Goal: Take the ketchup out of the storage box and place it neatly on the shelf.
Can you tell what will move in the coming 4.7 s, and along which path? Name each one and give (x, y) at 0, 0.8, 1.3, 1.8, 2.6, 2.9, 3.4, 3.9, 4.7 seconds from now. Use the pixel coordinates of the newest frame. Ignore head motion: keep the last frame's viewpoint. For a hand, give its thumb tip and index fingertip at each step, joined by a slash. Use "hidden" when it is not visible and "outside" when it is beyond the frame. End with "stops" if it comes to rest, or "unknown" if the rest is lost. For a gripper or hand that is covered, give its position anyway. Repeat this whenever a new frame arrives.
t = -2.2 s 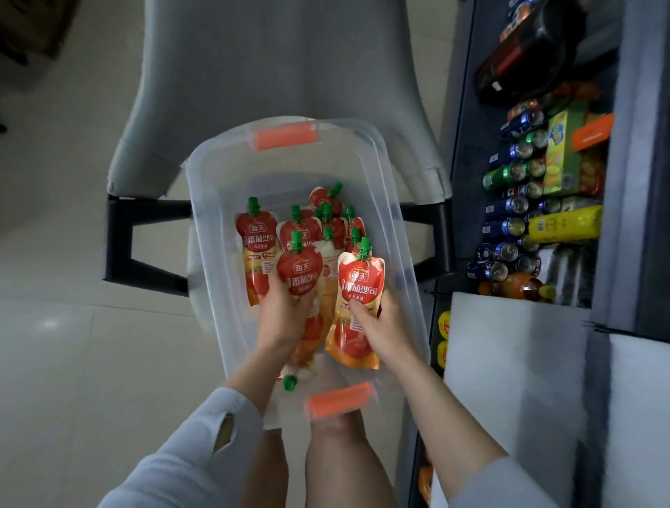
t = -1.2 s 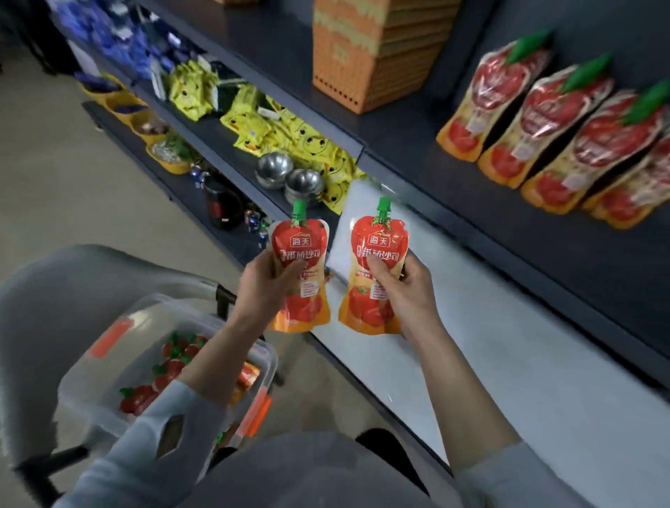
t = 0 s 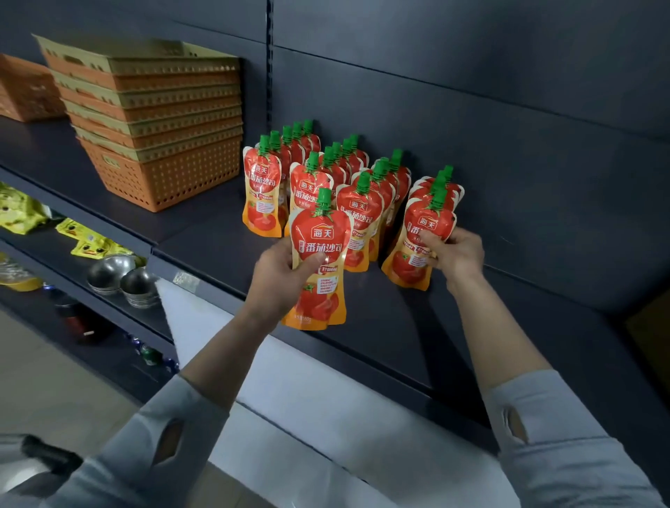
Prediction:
red ketchup pouch with green cap: (421, 241) (429, 206) (429, 206) hidden hidden hidden hidden hidden hidden
red ketchup pouch with green cap: (318, 266) (370, 278) (410, 253) (410, 242) (414, 234) stops
left hand: (322, 251)/(318, 239) (376, 263)/(373, 249) (366, 293)/(368, 279) (384, 295)/(380, 266) (361, 291)/(362, 267) (249, 329)/(259, 311) outside outside outside
right hand: (420, 231)/(427, 229) (385, 235)/(383, 235) (430, 217)/(429, 218) (431, 212)/(432, 206) (447, 247)/(457, 223) (368, 319)/(375, 300) outside outside outside

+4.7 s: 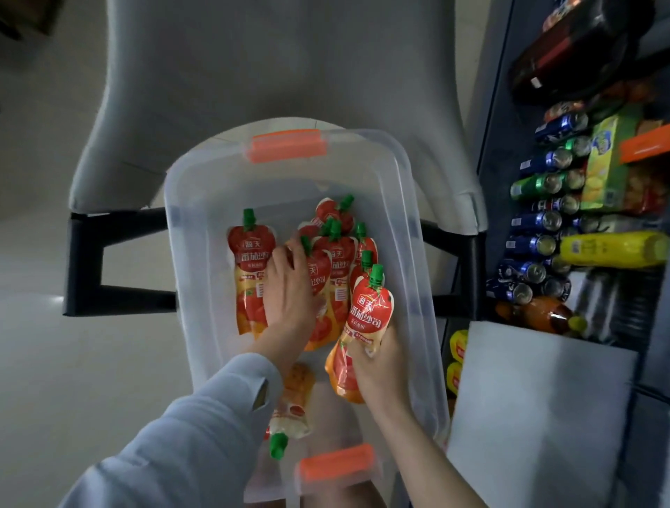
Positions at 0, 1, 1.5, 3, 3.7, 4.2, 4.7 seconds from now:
red ketchup pouch with green cap: (362, 333) outside hidden hidden hidden hidden hidden
red ketchup pouch with green cap: (317, 283) (300, 389) hidden hidden hidden hidden hidden
left hand: (324, 295)/(292, 234) (309, 339)/(297, 322) unknown
right hand: (348, 338)/(362, 311) (466, 453)/(460, 416) unknown

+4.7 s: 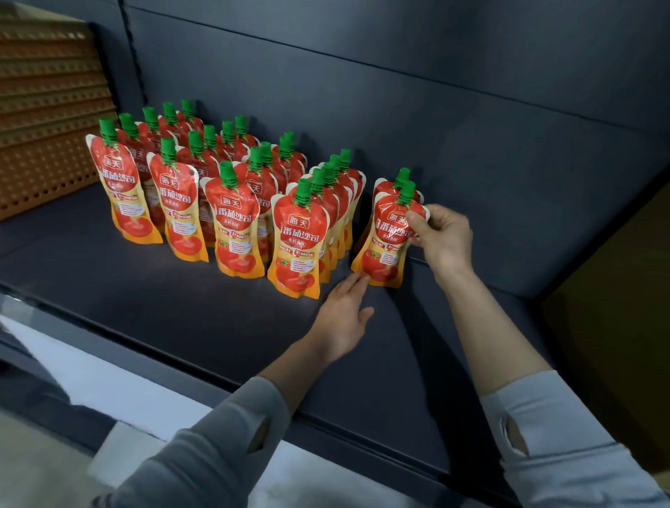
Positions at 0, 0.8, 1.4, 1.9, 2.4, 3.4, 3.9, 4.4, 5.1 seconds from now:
red ketchup pouch with green cap: (389, 239) (386, 232) (377, 226) stops
red ketchup pouch with green cap: outside outside outside outside outside outside outside outside (88, 394)
red ketchup pouch with green cap: hidden hidden hidden outside outside outside outside outside (37, 344)
left hand: (369, 305)/(365, 269) (369, 296)/(361, 260) (281, 340)/(296, 315) outside outside outside outside outside (29, 337)/(44, 319)
right hand: (408, 211)/(407, 214) (398, 215)/(409, 204) (351, 304)/(363, 278) outside/(2, 461) outside outside outside outside (126, 340)/(137, 326)

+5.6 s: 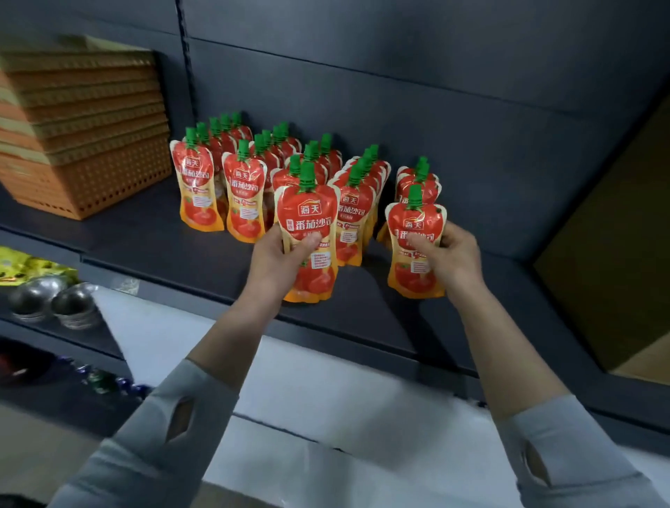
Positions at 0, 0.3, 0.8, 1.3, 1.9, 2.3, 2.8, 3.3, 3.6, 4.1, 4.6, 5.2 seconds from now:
red ketchup pouch with green cap: (416, 249) (415, 233) (408, 215) (426, 190) (426, 190) hidden hidden hidden hidden hidden hidden hidden
red ketchup pouch with green cap: (308, 242) (309, 244) (314, 250) (358, 256) (408, 241) (400, 229) (402, 228) (401, 220) stops
left hand: (318, 232)/(312, 221) (318, 235)/(312, 223) (325, 240)/(317, 229) (368, 248)/(367, 236) (376, 283)/(371, 257) (389, 283)/(383, 251) (388, 283)/(383, 251) (335, 300)/(340, 281) (154, 389)/(163, 372) outside outside outside
right hand: (406, 233)/(411, 228) (412, 223)/(416, 220) (407, 208)/(413, 200) (378, 210)/(374, 213) (428, 208)/(423, 213) (419, 200)/(419, 195) (417, 206)/(420, 190) (400, 279)/(402, 261) (264, 352)/(258, 337) outside outside outside

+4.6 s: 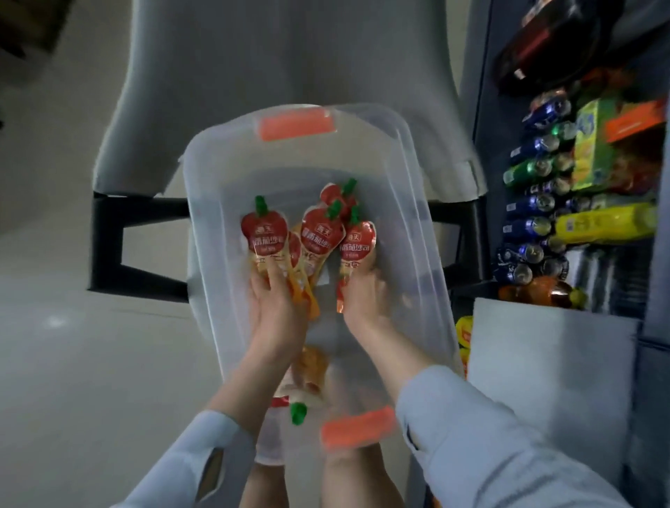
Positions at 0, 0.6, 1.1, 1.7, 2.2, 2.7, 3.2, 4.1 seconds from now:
red ketchup pouch with green cap: (356, 257) (353, 251) (360, 285) (518, 412) hidden hidden hidden hidden
red ketchup pouch with green cap: (268, 249) (290, 236) (308, 266) (362, 337) hidden hidden hidden hidden
left hand: (301, 297)/(269, 247) (304, 259)/(283, 222) (322, 269)/(279, 223) (372, 314)/(368, 280) unknown
right hand: (362, 271)/(376, 248) (339, 280)/(361, 256) (346, 277)/(354, 275) (510, 391)/(493, 356) unknown

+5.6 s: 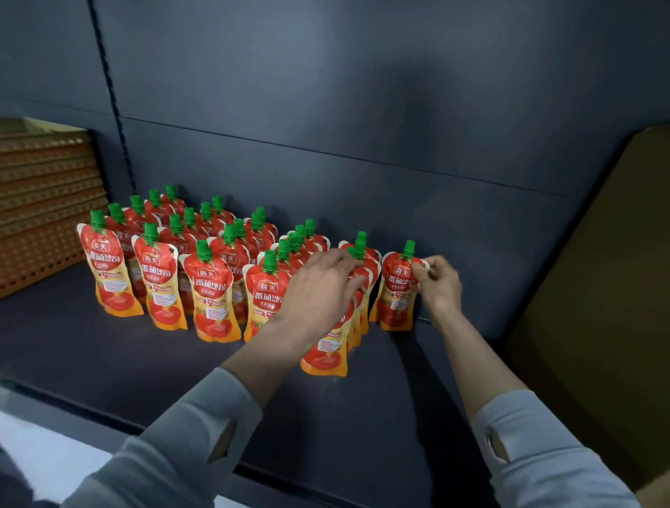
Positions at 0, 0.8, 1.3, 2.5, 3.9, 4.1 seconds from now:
red ketchup pouch with green cap: (398, 290) (375, 308) hidden hidden hidden hidden
left hand: (362, 274)/(357, 260) (230, 387)/(238, 357) outside outside outside outside
right hand: (413, 262)/(416, 272) (333, 378)/(341, 354) outside outside outside outside

